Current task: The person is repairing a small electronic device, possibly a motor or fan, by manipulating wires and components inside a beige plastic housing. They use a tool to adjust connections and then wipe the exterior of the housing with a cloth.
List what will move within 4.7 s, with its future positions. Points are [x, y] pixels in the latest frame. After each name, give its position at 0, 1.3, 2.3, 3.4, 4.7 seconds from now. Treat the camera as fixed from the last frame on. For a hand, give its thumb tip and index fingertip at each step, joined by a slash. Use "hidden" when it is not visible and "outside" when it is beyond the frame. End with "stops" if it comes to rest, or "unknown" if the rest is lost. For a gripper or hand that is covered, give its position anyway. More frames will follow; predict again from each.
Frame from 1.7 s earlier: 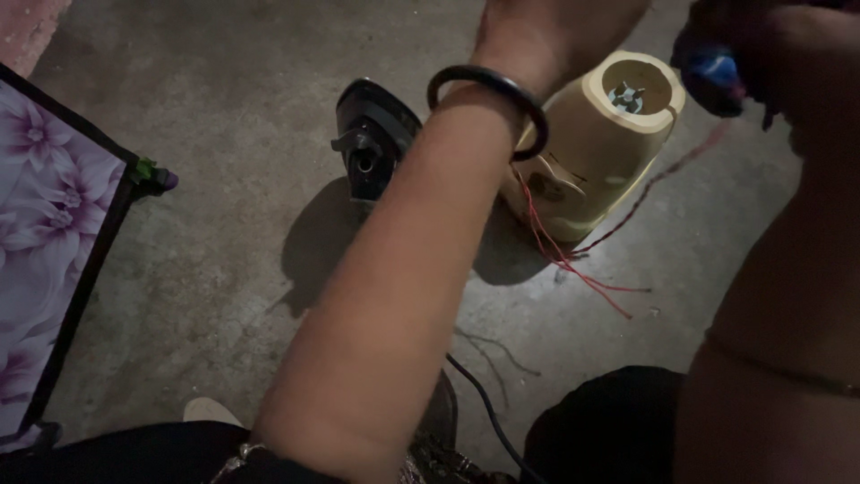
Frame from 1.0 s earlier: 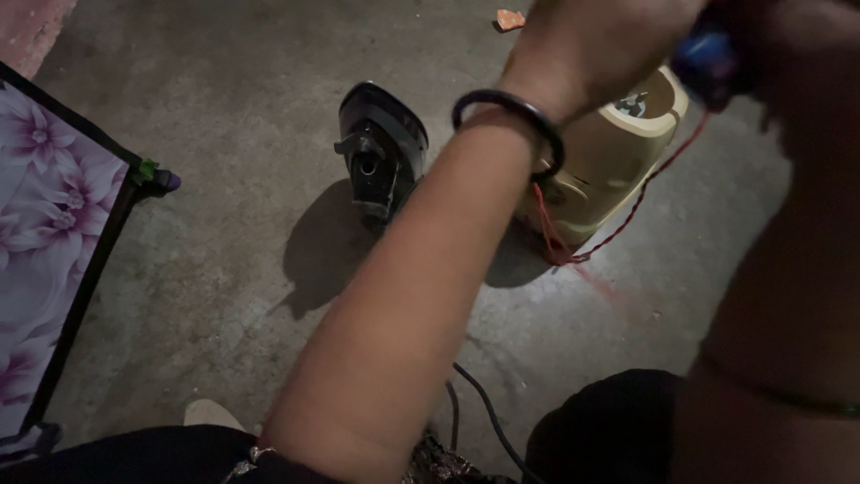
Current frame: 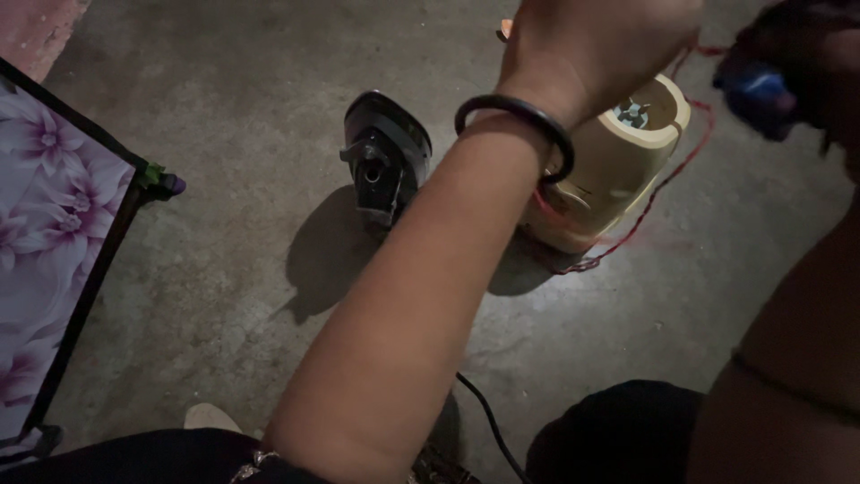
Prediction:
dark blue patterned cloth: [766, 74] [818, 57] [745, 80] [740, 75] [742, 72]
red twisted wire: [701, 134] [701, 84] [644, 211] [643, 212] [674, 160]
left hand: outside/[663, 27] outside/[701, 23] outside outside outside
right hand: [706, 55]/[723, 42] [703, 56]/[724, 34] [702, 51]/[725, 22] [720, 46]/[749, 10] [703, 53]/[737, 8]

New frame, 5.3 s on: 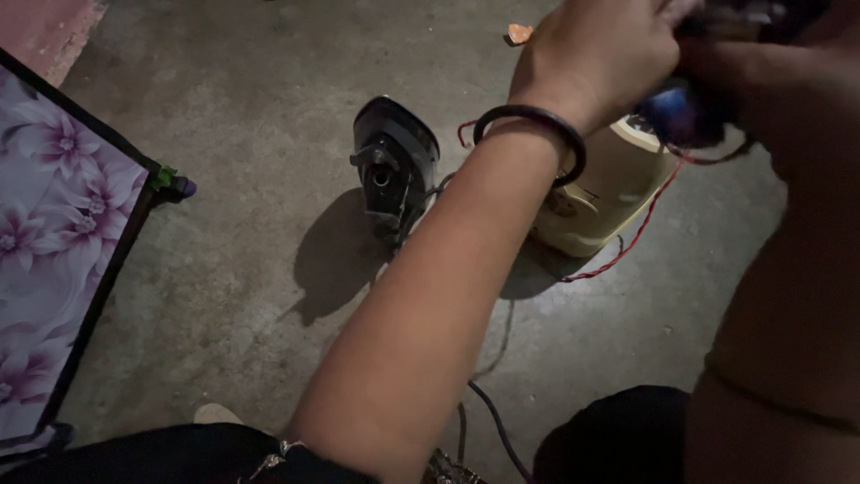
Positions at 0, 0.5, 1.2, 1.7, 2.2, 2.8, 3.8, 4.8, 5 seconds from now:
dark blue patterned cloth: [705, 81] [683, 46] [707, 43] [704, 36] [750, 25] [756, 26] [775, 31] [749, 34] [727, 27]
red twisted wire: [680, 161] [683, 154] [686, 176] [690, 164] [685, 189] [686, 193] [684, 198] [663, 228] [659, 228]
left hand: [679, 9]/[673, 11] [638, 32]/[633, 25] [641, 36]/[651, 33] [661, 12]/[666, 21] outside/[667, 3] outside/[686, 5] outside [657, 15]/[646, 18] [680, 9]/[662, 26]
right hand: [669, 67]/[698, 16] [665, 64]/[681, 19] [685, 71]/[704, 31] [681, 68]/[703, 30] [696, 64]/[720, 28] [696, 66]/[718, 31] [705, 63]/[731, 32] [683, 53]/[726, 49] [671, 58]/[688, 14]

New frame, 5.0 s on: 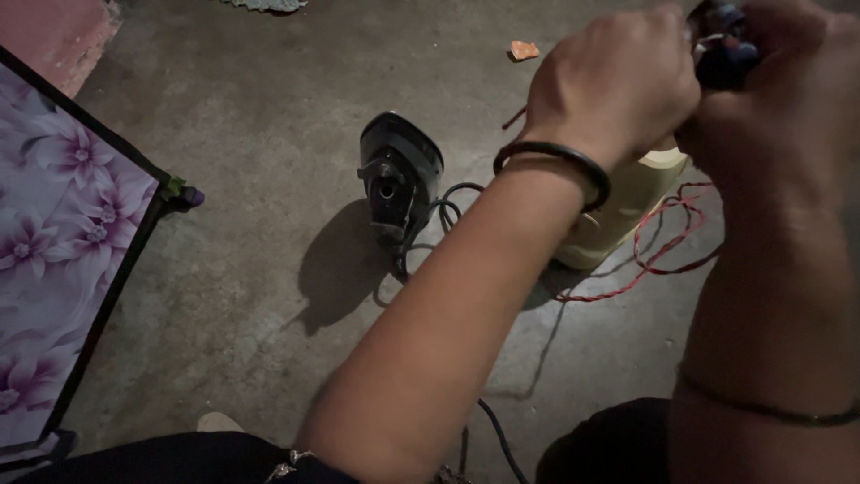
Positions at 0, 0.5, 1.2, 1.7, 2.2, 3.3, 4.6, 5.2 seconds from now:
dark blue patterned cloth: [722, 51] [744, 68] [743, 64] [685, 52] [691, 64] [727, 63] [711, 101] [696, 81]
red twisted wire: [658, 242] [663, 235] [665, 234] [671, 231] [661, 241] [684, 219] [699, 226] [697, 225]
left hand: [676, 33]/[659, 47] [648, 6]/[636, 15] [611, 21]/[599, 14] [618, 2]/[615, 13] outside/[647, 31] outside/[620, 21] outside outside/[617, 5]
right hand: [668, 79]/[683, 39] [675, 90]/[718, 81] [688, 97]/[721, 60] [677, 69]/[716, 4] [675, 86]/[688, 52] [693, 77]/[719, 61] [678, 116]/[703, 85] [659, 101]/[702, 71]

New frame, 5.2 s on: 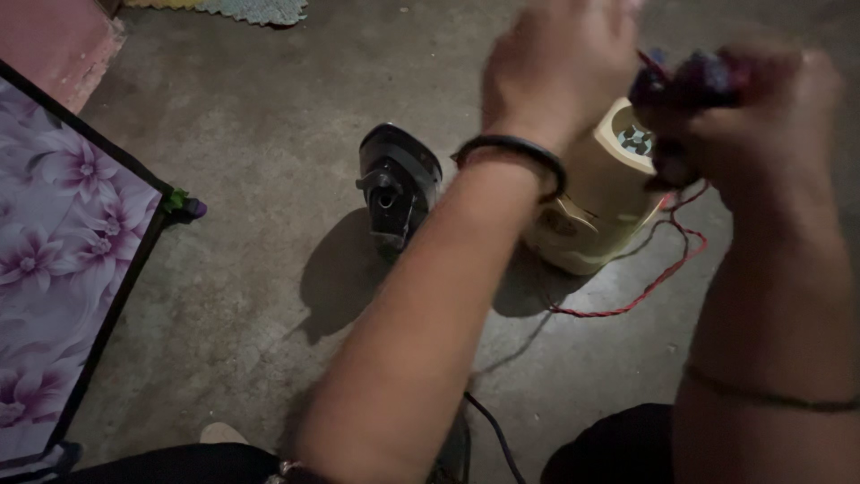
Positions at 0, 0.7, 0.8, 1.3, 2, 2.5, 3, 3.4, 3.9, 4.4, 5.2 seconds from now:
dark blue patterned cloth: [683, 91] [686, 84] [703, 106] [681, 78] [670, 84] [684, 99] [674, 97] [674, 100] [691, 98] [674, 93] [670, 92]
red twisted wire: [688, 231] [688, 231] [688, 232] [646, 253] [635, 258] [636, 254] [632, 265] [658, 266] [640, 298] [652, 269] [636, 307]
left hand: outside/[604, 20] [641, 0]/[616, 37] outside/[575, 10] [660, 29]/[631, 67] [651, 42]/[625, 71] [620, 27]/[603, 49] [634, 23]/[610, 61] [661, 34]/[623, 70] [658, 37]/[623, 72] [657, 38]/[627, 70] [659, 30]/[624, 72]
right hand: [648, 111]/[689, 82] [642, 102]/[685, 79] [665, 110]/[701, 89] [654, 103]/[677, 58] [640, 103]/[667, 58] [653, 122]/[693, 91] [645, 121]/[672, 89] [633, 115]/[665, 79] [652, 115]/[683, 84] [643, 109]/[662, 69] [638, 104]/[660, 77]

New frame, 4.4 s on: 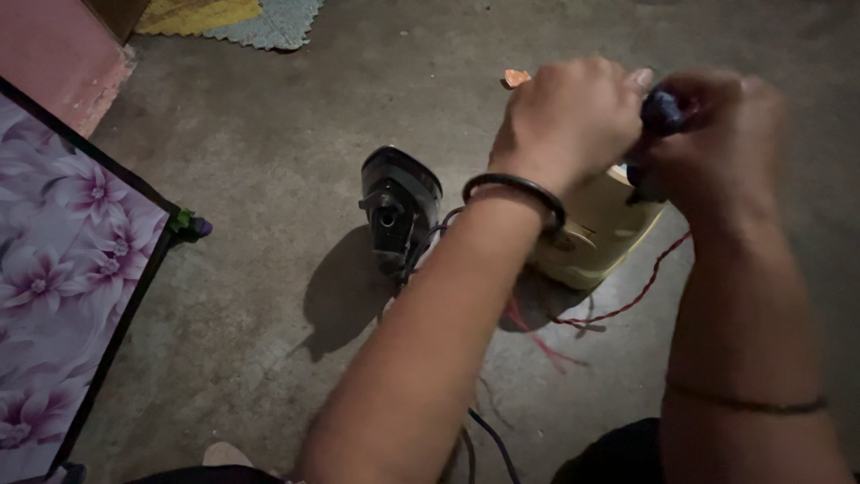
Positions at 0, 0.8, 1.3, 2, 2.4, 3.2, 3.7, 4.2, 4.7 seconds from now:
dark blue patterned cloth: [658, 118] [655, 118] [663, 128] [669, 126] [663, 114] [676, 108] [659, 123] [668, 129] [654, 129]
red twisted wire: [645, 285] [630, 322] [630, 329] [629, 263] [622, 252] [626, 256] [626, 262] [626, 258] [618, 260]
left hand: [640, 70]/[614, 98] [641, 63]/[611, 100] [628, 85]/[597, 119] [614, 37]/[594, 81] [637, 52]/[614, 97] [653, 47]/[627, 91] [638, 49]/[606, 97] [632, 57]/[606, 98] [639, 77]/[609, 115]
right hand: [631, 133]/[647, 97] [625, 128]/[645, 104] [640, 130]/[672, 111] [637, 144]/[682, 111] [634, 143]/[648, 96] [637, 135]/[665, 97] [626, 126]/[658, 108] [657, 159]/[677, 117] [640, 151]/[647, 106]

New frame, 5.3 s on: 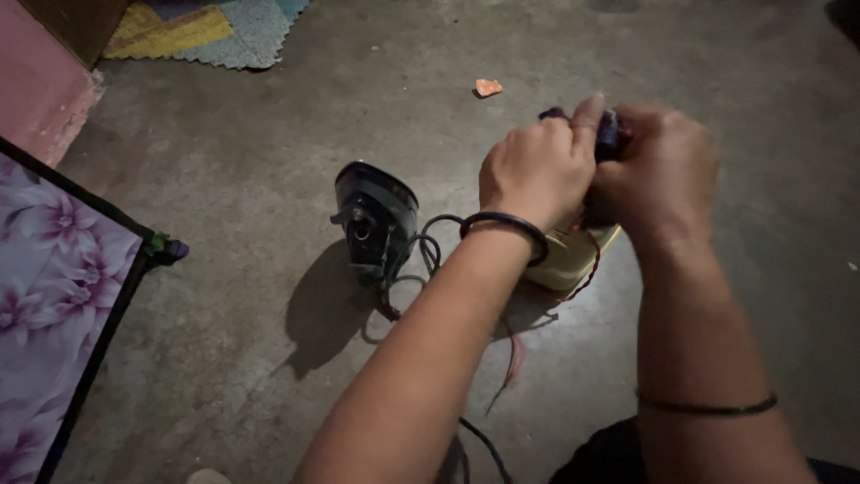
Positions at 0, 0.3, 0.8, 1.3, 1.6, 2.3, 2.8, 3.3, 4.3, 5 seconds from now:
dark blue patterned cloth: [606, 137] [583, 180] [572, 187] [583, 183] [586, 206] [590, 188] [583, 186] [586, 201] [590, 189] [585, 192]
red twisted wire: [594, 258] [572, 128] [560, 166] [460, 188] [481, 334] [435, 184] stops
left hand: [600, 105]/[571, 161] [556, 82]/[539, 125] [546, 95]/[533, 104] [582, 147]/[549, 162] [557, 157]/[534, 157] [570, 168]/[554, 186] [558, 188]/[549, 195] [563, 175]/[549, 186] [566, 178]/[555, 188] [561, 179]/[548, 189]
right hand: [592, 139]/[606, 130] [578, 201]/[582, 170] [572, 206]/[578, 172] [569, 195]/[580, 176] [583, 218]/[599, 192] [580, 210]/[584, 190] [576, 211]/[579, 181] [581, 223]/[583, 201] [584, 208]/[580, 183] [581, 209]/[570, 191]

